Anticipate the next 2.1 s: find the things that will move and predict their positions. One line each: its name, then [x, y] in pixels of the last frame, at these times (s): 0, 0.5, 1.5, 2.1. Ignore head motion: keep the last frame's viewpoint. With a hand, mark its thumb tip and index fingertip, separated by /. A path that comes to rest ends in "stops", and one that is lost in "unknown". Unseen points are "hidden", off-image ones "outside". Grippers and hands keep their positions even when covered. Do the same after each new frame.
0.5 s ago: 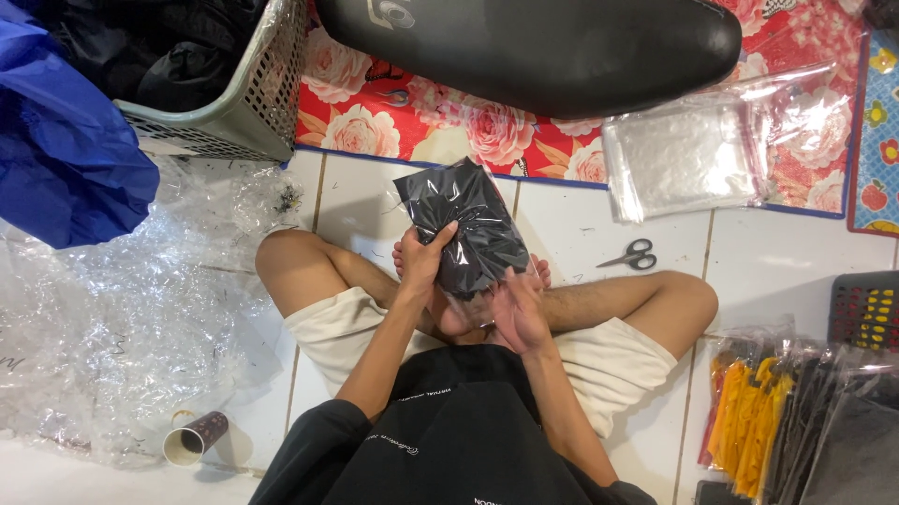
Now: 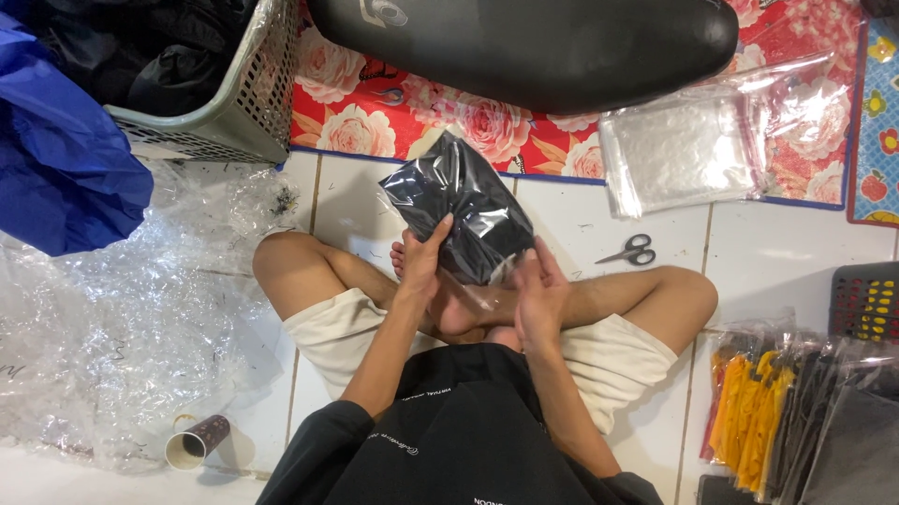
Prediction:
black folded item in clear plastic bag: [459, 213] [470, 209] [473, 174] [479, 169]
left hand: [465, 209]/[435, 219] [480, 216]/[455, 205] [484, 225]/[479, 217] [490, 204]/[487, 200]
right hand: [524, 249]/[534, 234] [538, 259]/[581, 229] [500, 249]/[500, 242] [495, 247]/[485, 222]

